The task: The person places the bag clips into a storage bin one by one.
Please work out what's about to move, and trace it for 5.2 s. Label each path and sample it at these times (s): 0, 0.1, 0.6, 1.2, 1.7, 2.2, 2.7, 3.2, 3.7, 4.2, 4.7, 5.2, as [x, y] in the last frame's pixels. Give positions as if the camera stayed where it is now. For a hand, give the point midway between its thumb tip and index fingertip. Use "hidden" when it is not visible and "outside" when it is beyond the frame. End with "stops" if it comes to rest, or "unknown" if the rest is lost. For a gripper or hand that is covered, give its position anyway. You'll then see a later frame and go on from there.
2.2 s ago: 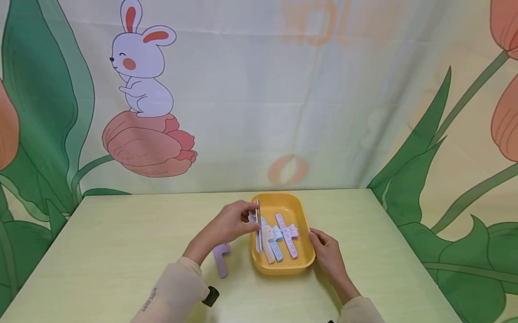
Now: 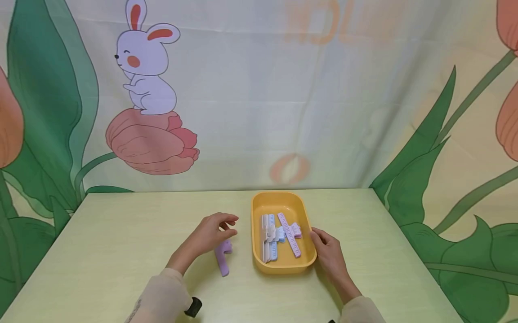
purple bag clip: [220, 253] [220, 253] [220, 253] [220, 253] [220, 253] [221, 252] [222, 252] [221, 251] [220, 243] [215, 230] [214, 217] [212, 207]
left hand: [234, 218] [233, 220] [228, 225] [227, 232] [228, 234] [227, 234] [227, 235] [224, 230] [220, 222] [217, 210] [215, 198] [213, 190]

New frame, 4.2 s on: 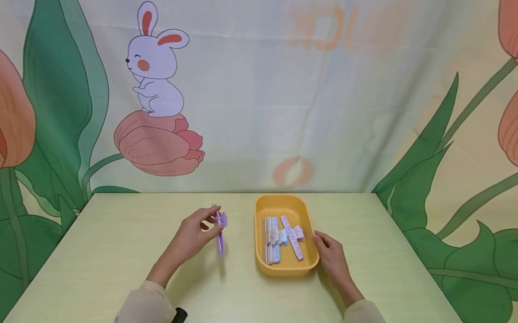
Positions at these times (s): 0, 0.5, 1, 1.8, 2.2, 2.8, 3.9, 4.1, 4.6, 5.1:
purple bag clip: [219, 231] [219, 218] [217, 208] [221, 207] [227, 208] [240, 210] [260, 216] [263, 218] [268, 225] [267, 231]
left hand: [221, 211] [219, 200] [217, 191] [220, 189] [227, 191] [239, 194] [258, 200] [260, 201] [265, 207] [265, 212]

